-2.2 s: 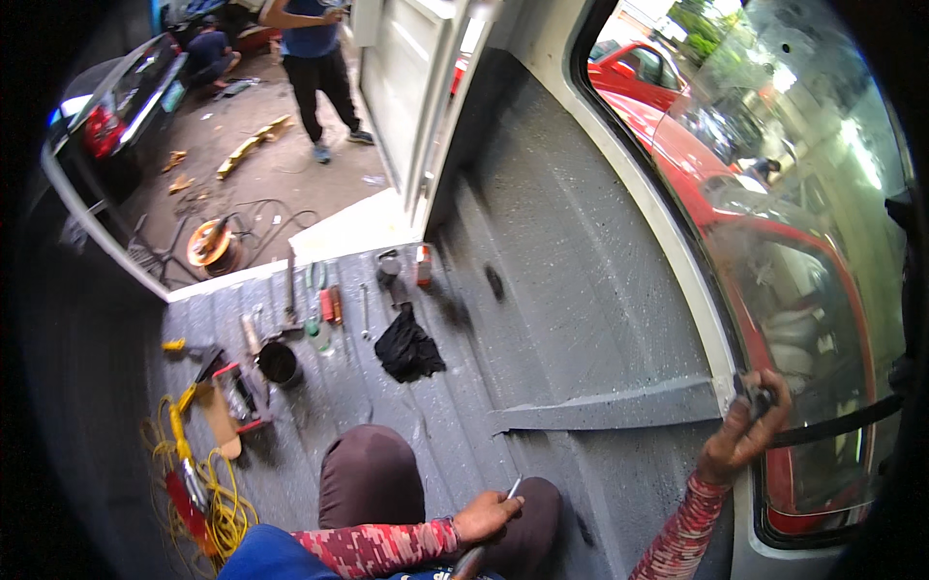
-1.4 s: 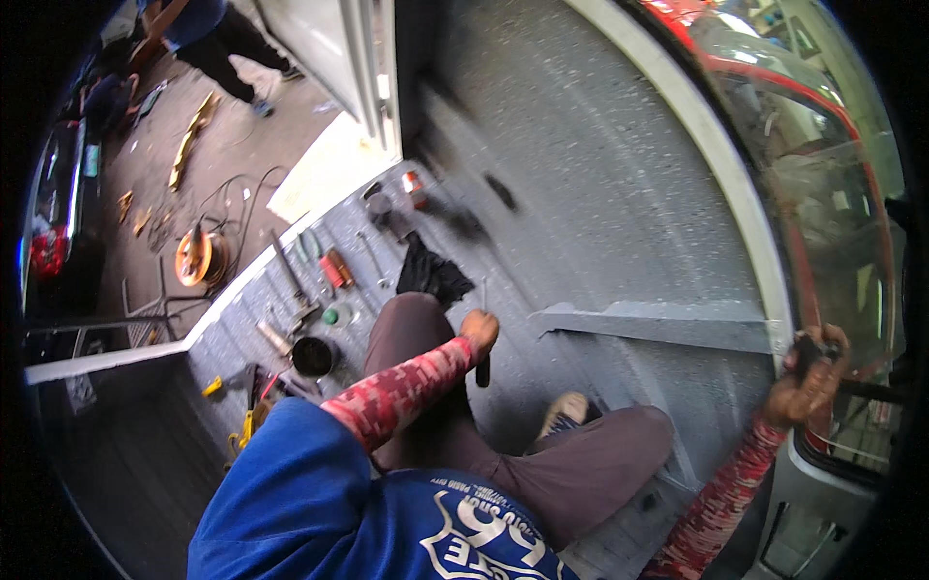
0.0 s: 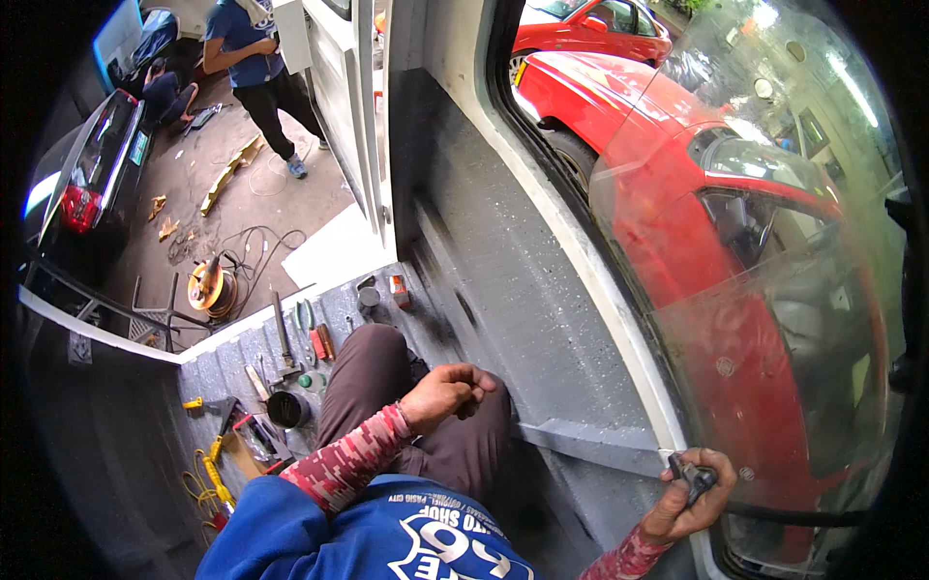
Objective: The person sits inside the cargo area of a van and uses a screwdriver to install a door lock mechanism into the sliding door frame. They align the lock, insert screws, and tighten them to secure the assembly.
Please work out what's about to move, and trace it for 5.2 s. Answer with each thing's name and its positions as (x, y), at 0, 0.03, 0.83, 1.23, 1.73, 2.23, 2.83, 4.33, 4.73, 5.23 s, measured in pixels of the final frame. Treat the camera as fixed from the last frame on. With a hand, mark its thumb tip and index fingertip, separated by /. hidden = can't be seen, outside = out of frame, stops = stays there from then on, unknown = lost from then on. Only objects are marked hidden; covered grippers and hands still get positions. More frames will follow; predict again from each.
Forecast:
black window latch: (694, 477) (694, 475) (498, 438) (494, 443) (563, 450) (626, 370) (612, 386) (732, 282) (725, 298) (744, 300)
dark oval latch backing plate: hidden hidden hidden hidden (514, 368) (482, 317) (548, 298) (698, 53) (750, 89) (766, 128)
left hand: (470, 390)/(490, 384) (469, 396)/(491, 390) (491, 431)/(504, 424) (481, 443)/(490, 433) (504, 382)/(516, 370) (487, 327)/(516, 307) (532, 324)/(542, 302) (686, 39)/(693, 52) (719, 70)/(752, 87) (732, 123)/(758, 114)
right hand: (679, 483)/(708, 450) (682, 482)/(710, 449) (516, 423)/(511, 406) (496, 435)/(503, 373) (605, 408)/(590, 403) (653, 397)/(667, 327) (600, 325)/(612, 318) (689, 242)/(746, 173) (683, 263)/(711, 225) (701, 257)/(718, 233)

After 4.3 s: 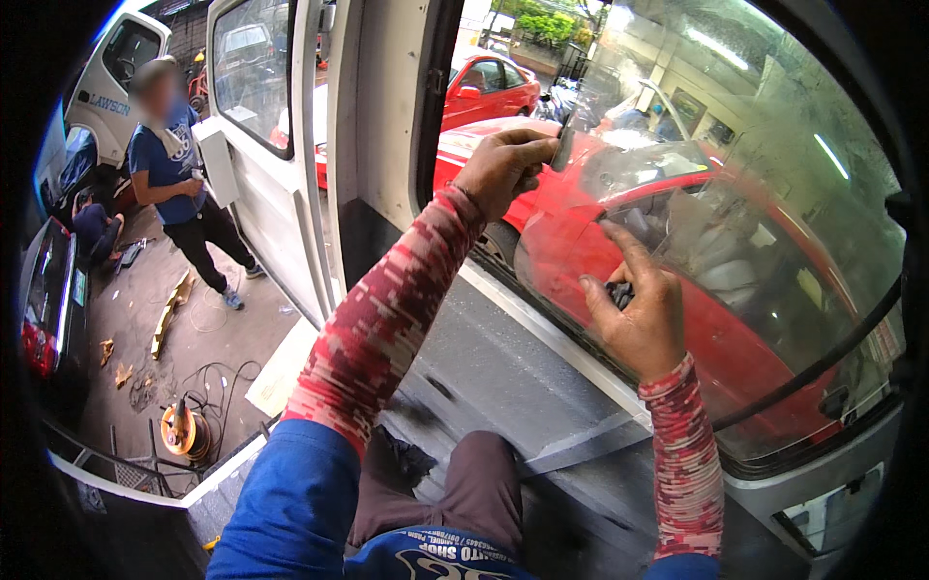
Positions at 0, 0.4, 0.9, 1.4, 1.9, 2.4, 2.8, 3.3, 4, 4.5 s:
black window latch: (620, 294) (619, 305) (631, 300) (645, 233) (624, 208) (613, 190) (604, 167) (613, 169) (608, 165) (607, 165)
dark oval latch backing plate: (563, 148) (603, 160) (624, 174) (617, 167) (625, 172) (626, 169) (625, 162) (630, 162) (617, 166) (613, 168)
left hand: (553, 143)/(559, 147) (579, 156)/(604, 157) (598, 181)/(615, 167) (519, 99)/(617, 140) (598, 159)/(622, 167) (598, 159)/(623, 168) (562, 131)/(620, 161) (598, 150)/(619, 167) (616, 147)/(621, 165) (616, 140)/(608, 168)
right hand: (586, 284)/(608, 227) (586, 297)/(596, 268) (595, 290)/(602, 271) (647, 254)/(661, 202) (617, 235)/(649, 189) (620, 216)/(637, 176) (607, 189)/(628, 166) (608, 187)/(631, 162) (620, 208)/(642, 186) (575, 198)/(547, 192)

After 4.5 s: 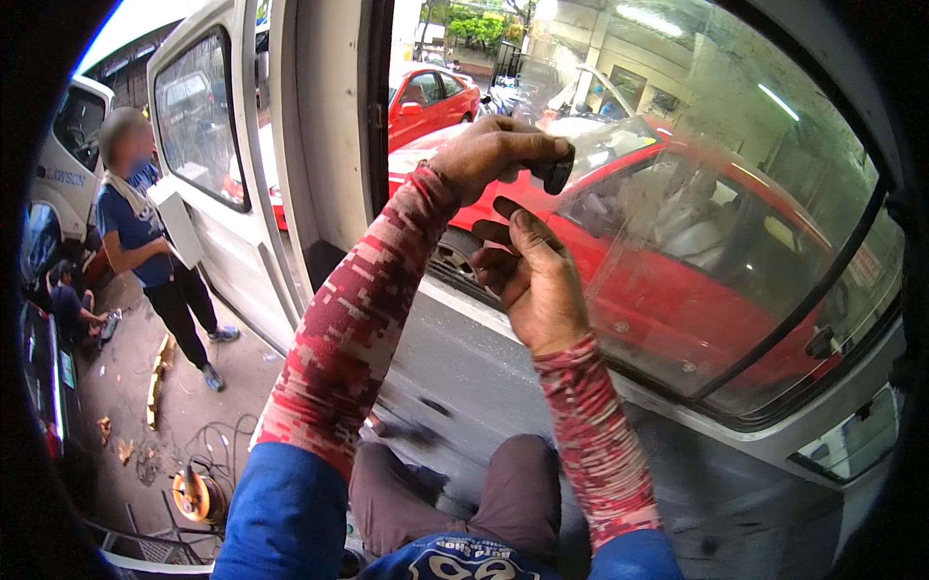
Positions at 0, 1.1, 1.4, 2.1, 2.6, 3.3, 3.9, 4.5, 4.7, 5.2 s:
left hand: (559, 143)/(555, 170) (551, 185)/(560, 169) (556, 185)/(564, 167) (546, 167)/(561, 166) (509, 108)/(563, 146) (468, 94)/(558, 141) (420, 252)/(481, 265) (477, 247)/(474, 216) (509, 182)/(513, 139) (549, 182)/(554, 157)
right hand: (527, 208)/(500, 206) (570, 194)/(570, 149) (565, 218)/(576, 179) (559, 194)/(552, 145) (554, 198)/(573, 122) (531, 230)/(634, 168) (467, 319)/(463, 308) (533, 307)/(535, 293) (611, 282)/(618, 270) (629, 226)/(636, 225)

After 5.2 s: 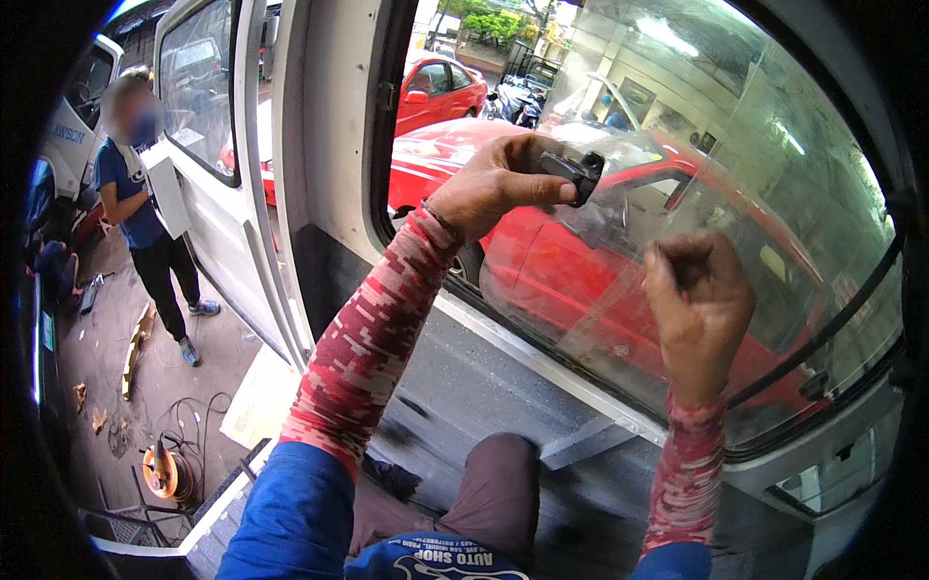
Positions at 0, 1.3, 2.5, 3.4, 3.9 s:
right hand: (654, 251)/(661, 252) (618, 167)/(597, 153) (615, 161)/(608, 153) (617, 165)/(600, 148) (612, 161)/(600, 146)

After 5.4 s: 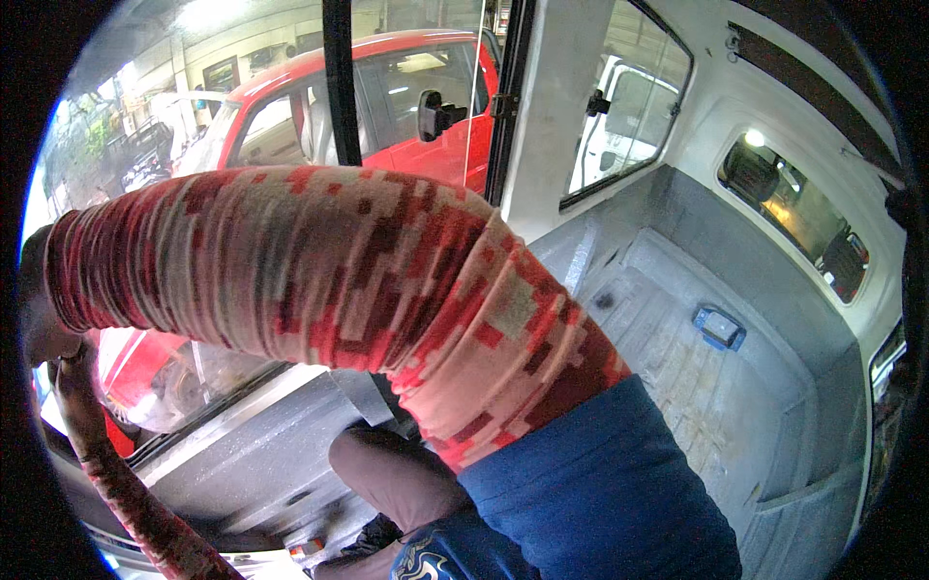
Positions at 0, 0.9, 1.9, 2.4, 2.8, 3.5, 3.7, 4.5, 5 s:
left hand: (72, 349)/(78, 339) (84, 352)/(88, 345) (93, 346)/(93, 312) (92, 345)/(93, 309) (91, 344)/(90, 309) (91, 348)/(90, 314) (91, 351)/(86, 310) (85, 349)/(89, 307) (89, 339)/(73, 289)
right hand: (72, 337)/(64, 328) (43, 348)/(45, 326) (82, 318)/(75, 316) (84, 313)/(75, 312) (85, 311)/(73, 310) (113, 354)/(106, 376) (110, 326)/(91, 354) (104, 328)/(91, 360) unknown

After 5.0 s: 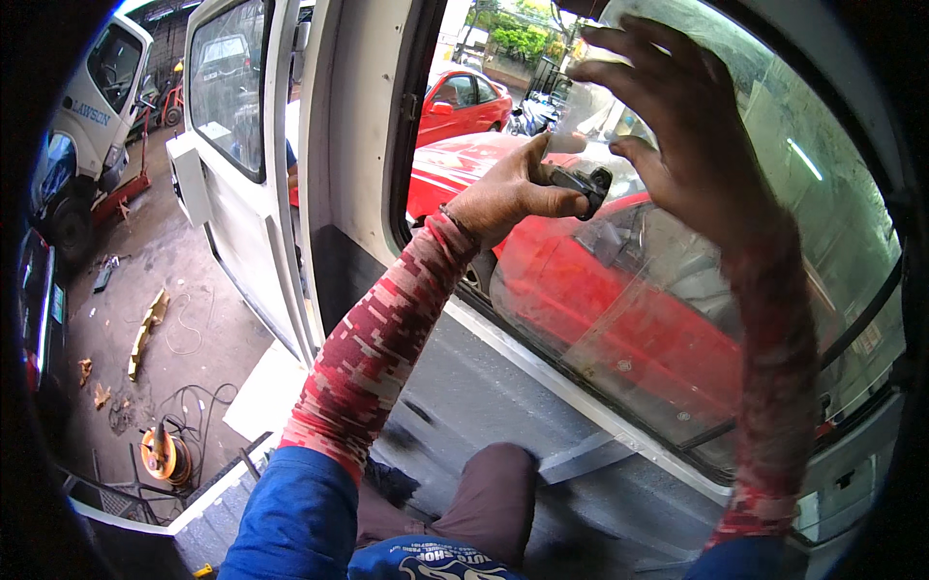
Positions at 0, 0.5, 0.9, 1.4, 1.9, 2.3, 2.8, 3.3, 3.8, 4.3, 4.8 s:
black window latch: (585, 188) (585, 187) (588, 185) (588, 186) (589, 188) (589, 189) (575, 188) (575, 188) (573, 187) (560, 189) (580, 186)
left hand: (589, 205)/(584, 149) (586, 205)/(589, 169) (580, 213)/(594, 182) unknown
right hand: (636, 124)/(597, 73) (542, 98)/(536, 90) (567, 314)/(565, 307) (544, 311)/(535, 281) (554, 325)/(548, 304) (524, 329)/(520, 311) (600, 218)/(591, 182) (523, 212)/(563, 156) (610, 205)/(598, 141) (609, 204)/(606, 169) (600, 218)/(610, 180)

